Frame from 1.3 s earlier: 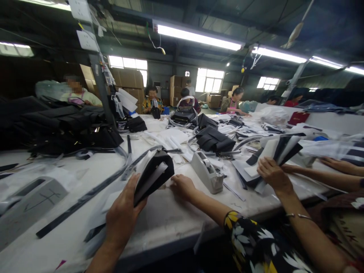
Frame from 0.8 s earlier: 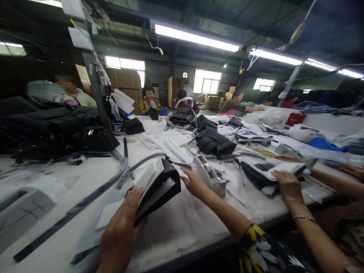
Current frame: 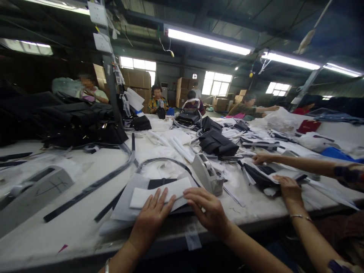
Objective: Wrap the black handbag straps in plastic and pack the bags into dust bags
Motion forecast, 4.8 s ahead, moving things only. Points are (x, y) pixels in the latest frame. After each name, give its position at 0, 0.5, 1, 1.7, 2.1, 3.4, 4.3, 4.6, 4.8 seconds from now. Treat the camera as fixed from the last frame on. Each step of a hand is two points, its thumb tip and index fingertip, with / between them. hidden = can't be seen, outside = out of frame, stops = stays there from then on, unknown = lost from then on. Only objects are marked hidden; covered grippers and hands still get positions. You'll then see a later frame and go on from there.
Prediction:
translucent plastic wrapping strip: (192, 238) (191, 239) (178, 176) (186, 209) (189, 212) (192, 231) (192, 236) (189, 242) (190, 248)
left hand: (161, 208)/(175, 197) (161, 212)/(176, 200) (162, 211)/(176, 200) (163, 210)/(175, 200) (163, 211)/(175, 199) (177, 212)/(183, 200) stops
right hand: (189, 201)/(182, 196) (245, 176)/(239, 167) (175, 164)/(175, 163) (198, 223)/(176, 206) (190, 216)/(180, 200) (174, 186)/(171, 178) (199, 247)/(191, 232) (195, 255)/(185, 254) outside

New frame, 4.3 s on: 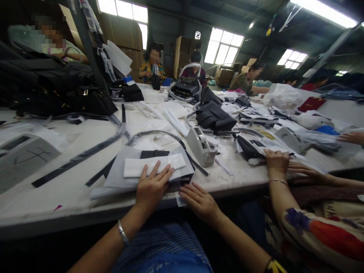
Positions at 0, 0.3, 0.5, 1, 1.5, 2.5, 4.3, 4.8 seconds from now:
translucent plastic wrapping strip: (181, 199) (177, 203) (177, 208) (173, 169) (168, 168) (175, 168) stops
right hand: (187, 206)/(181, 195) (183, 213)/(173, 212) (183, 228)/(173, 228) (174, 162)/(170, 163) (171, 166)/(173, 161) (202, 136)/(204, 141) unknown

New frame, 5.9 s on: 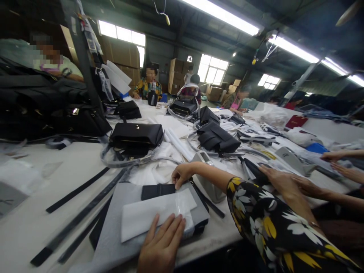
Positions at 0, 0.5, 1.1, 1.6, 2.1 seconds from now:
black handbag with white protective padding: (155, 216) (155, 216) (157, 212) (157, 208) (144, 194)
translucent plastic wrapping strip: (184, 210) (184, 210) (184, 213) (182, 212) (162, 180)
left hand: (174, 237)/(186, 221) (176, 240)/(184, 223) (122, 249)/(145, 227) (128, 249)/(144, 228) (114, 235)/(113, 222)
right hand: (177, 190)/(176, 186) (181, 219)/(172, 209) (178, 252)/(175, 258) outside (151, 270)/(148, 249)

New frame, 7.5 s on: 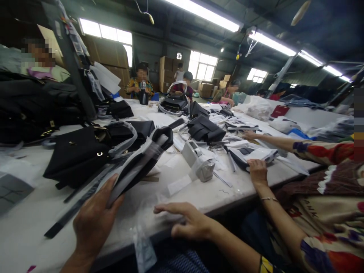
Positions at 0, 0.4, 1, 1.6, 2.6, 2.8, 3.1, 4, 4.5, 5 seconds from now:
black handbag with white protective padding: (139, 163) (134, 162) (126, 161) (134, 160) (173, 167) (172, 182) (169, 197) stops
translucent plastic wrapping strip: (152, 150) (147, 148) (138, 145) (144, 147) (190, 159) (194, 177) (194, 181) (195, 190) stops
translucent plastic wrapping strip: (145, 239) (139, 198) (147, 205) (152, 205) (166, 214) (166, 214) (166, 214) (143, 174) (161, 219) (158, 226)
right hand: (167, 225)/(158, 209) (142, 176)/(144, 162) (180, 180)/(175, 172) (170, 159)/(167, 158) (182, 235)/(170, 230) (179, 250)/(167, 242) (181, 190)/(174, 186) (134, 162)/(140, 158) (164, 225)/(155, 233) (163, 242)/(155, 247)

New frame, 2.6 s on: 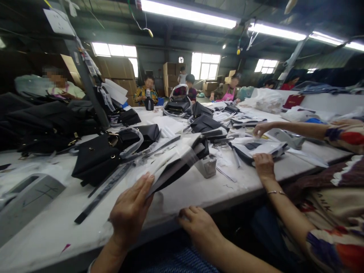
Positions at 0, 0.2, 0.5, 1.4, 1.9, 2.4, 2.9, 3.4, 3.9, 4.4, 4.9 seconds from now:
black handbag with white protective padding: (173, 163) (175, 177) (172, 192) (169, 194) stops
translucent plastic wrapping strip: (188, 155) (194, 172) (194, 176) (193, 185) stops
translucent plastic wrapping strip: (171, 206) (171, 206) (171, 206) (148, 173) (163, 211) (161, 218) (161, 220) (158, 200) (177, 227) (181, 251) (161, 253)
left hand: (149, 190)/(152, 176) (156, 203)/(166, 192) (153, 216)/(167, 206) (154, 224)/(168, 213) (159, 224)/(166, 211) (151, 221)/(157, 209) (154, 221)/(160, 208) (160, 229)/(160, 206) (158, 223)/(164, 209) (159, 223)/(165, 209) (155, 220)/(164, 209)
right hand: (186, 225)/(175, 220) (183, 237)/(171, 229) (180, 182)/(175, 180) (140, 161)/(145, 158) (165, 212)/(158, 218) (166, 226)/(160, 230) (169, 221)/(162, 215) (165, 217)/(159, 206) (201, 231)/(188, 229) (183, 249)/(172, 248) outside

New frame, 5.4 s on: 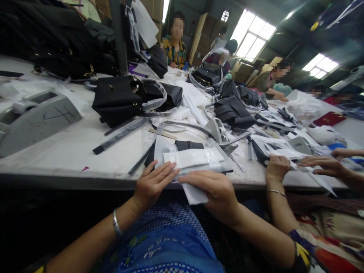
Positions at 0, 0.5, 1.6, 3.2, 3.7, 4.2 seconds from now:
translucent plastic wrapping strip: (191, 188) (172, 154) (172, 149) stops
left hand: (168, 177)/(179, 172) (165, 181)/(174, 173) (175, 175)/(179, 162) unknown
right hand: (193, 182)/(178, 179) (173, 150)/(170, 150) (205, 125)/(202, 124) (244, 148)/(241, 151) (236, 154)/(235, 160) (214, 146)/(211, 151)

